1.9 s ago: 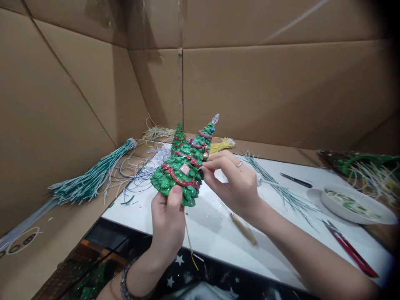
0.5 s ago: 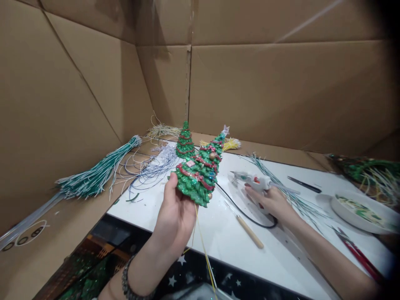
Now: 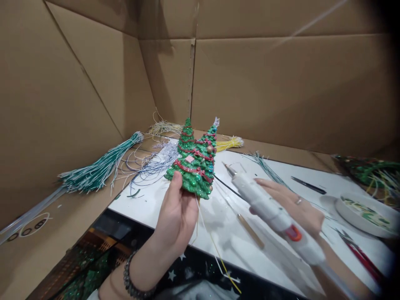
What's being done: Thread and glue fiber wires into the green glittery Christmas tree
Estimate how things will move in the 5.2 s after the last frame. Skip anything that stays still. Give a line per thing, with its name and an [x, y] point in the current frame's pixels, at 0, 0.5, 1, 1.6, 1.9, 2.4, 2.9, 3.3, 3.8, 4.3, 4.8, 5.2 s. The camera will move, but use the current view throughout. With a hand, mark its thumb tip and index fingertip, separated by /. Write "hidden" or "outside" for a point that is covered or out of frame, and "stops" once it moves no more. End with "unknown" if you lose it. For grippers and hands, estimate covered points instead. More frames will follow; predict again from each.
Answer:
white hot glue gun: [275, 215] [251, 210] [250, 209] [249, 208] [250, 208] [251, 207] [289, 199] [267, 176] [262, 182] stops
left hand: [176, 167]/[187, 156] [186, 171]/[189, 161] [184, 171]/[189, 161] [181, 171]/[188, 160] [181, 170]/[188, 160] [185, 173]/[187, 161] [180, 168]/[189, 156] [176, 167]/[188, 158] [177, 168]/[183, 156] [177, 168]/[186, 156] [175, 169]/[182, 154] [169, 164]/[178, 151]
right hand: [261, 199]/[247, 190] [261, 202]/[242, 195] [261, 199]/[244, 198] [260, 197]/[248, 200] [258, 197]/[249, 200] [263, 198]/[248, 200] [261, 193]/[259, 181] [250, 175]/[249, 185] [268, 172]/[259, 170] [242, 173]/[242, 153] [223, 164]/[216, 167] [295, 126]/[298, 125]

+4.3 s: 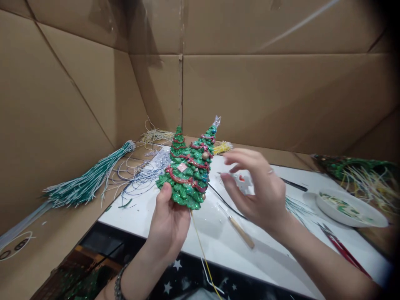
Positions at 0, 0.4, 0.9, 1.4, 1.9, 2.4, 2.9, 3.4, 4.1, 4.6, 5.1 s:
green glittery Christmas tree with star: [189, 172] [187, 172] [187, 168] [186, 168] [187, 169] [180, 166] [192, 173] [188, 180] [183, 189] [181, 187] [186, 183]
left hand: [167, 176]/[176, 163] [165, 176]/[172, 162] [160, 172]/[169, 159] [158, 173]/[166, 159] [162, 174]/[168, 160] [158, 175]/[164, 160] [169, 182]/[186, 173] [196, 207]/[179, 182] unknown
right hand: [226, 176]/[223, 159] [209, 169]/[203, 172] [268, 133]/[270, 132] [217, 155]/[210, 175] [240, 161]/[218, 142] [244, 144]/[232, 140] [209, 174]/[200, 152] [207, 185]/[195, 157] [200, 195]/[193, 162] [198, 193]/[193, 158] [200, 188]/[195, 163]

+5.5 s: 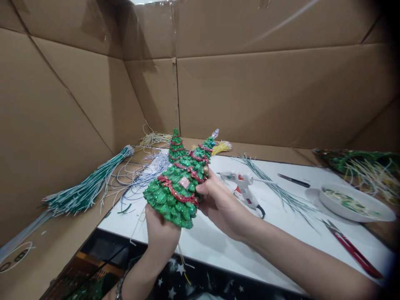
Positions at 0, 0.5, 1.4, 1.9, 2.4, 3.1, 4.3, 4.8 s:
green glittery Christmas tree with star: [180, 185] [183, 181] [187, 178] [187, 179] [186, 181] [189, 179] [196, 170] [204, 167]
left hand: [185, 204]/[180, 189] [192, 197]/[188, 189] [192, 194]/[190, 189] unknown
right hand: [193, 187]/[190, 166] [195, 183]/[194, 167] [196, 177]/[198, 170] [197, 177]/[197, 169] [196, 180]/[198, 171] [199, 180]/[199, 165] [204, 173]/[206, 149] [223, 152]/[216, 145]

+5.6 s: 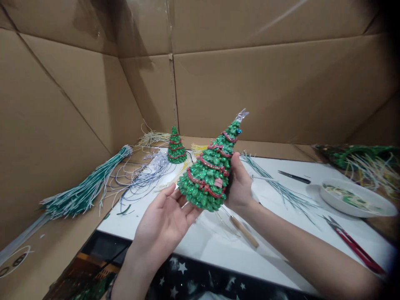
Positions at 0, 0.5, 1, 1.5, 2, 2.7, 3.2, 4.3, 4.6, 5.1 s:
green glittery Christmas tree with star: [211, 171] [216, 175] [213, 180] [214, 178] [214, 181] [222, 169] [222, 166] [220, 188] [203, 185] [202, 181]
left hand: [178, 182]/[189, 176] [179, 182]/[196, 180] [191, 195]/[194, 174] [191, 194]/[198, 179] [187, 191]/[197, 179] [193, 198]/[206, 190] [185, 209]/[195, 211] [185, 191]/[202, 183] [188, 200]/[189, 177] [182, 196]/[185, 174]
right hand: [234, 149]/[212, 148] [242, 147]/[209, 144] [241, 151]/[209, 145] [243, 151]/[212, 145] [247, 155]/[217, 150] [245, 142]/[225, 155] [241, 144]/[225, 146] unknown

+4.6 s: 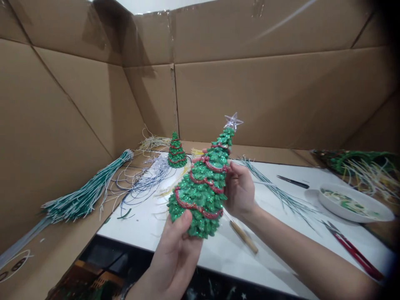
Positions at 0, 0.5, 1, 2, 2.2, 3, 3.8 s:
green glittery Christmas tree with star: [202, 188] [202, 185] [206, 187] [195, 177] [200, 183] [198, 186] [202, 197]
left hand: [189, 203]/[189, 181] [182, 199]/[186, 178] [180, 194]/[188, 177] [165, 184]/[176, 169] [168, 184]/[182, 172] [172, 182]/[188, 174] [184, 187]/[203, 179]
right hand: [232, 159]/[210, 153] [219, 160]/[215, 154] [227, 166]/[214, 148] [239, 252]/[243, 256] [316, 231]/[295, 262] [252, 211]/[248, 230] [241, 179]/[239, 201]

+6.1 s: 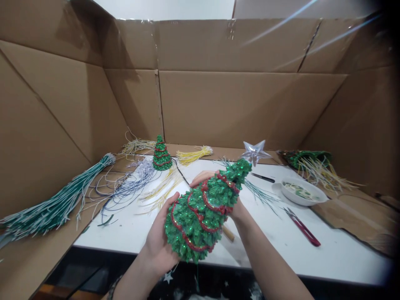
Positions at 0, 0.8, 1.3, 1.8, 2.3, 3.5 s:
green glittery Christmas tree with star: [201, 212] [197, 207] [159, 180] [154, 179] stops
left hand: [181, 196]/[201, 194] [176, 194]/[193, 190] [140, 184]/[151, 169] [135, 183]/[144, 170] stops

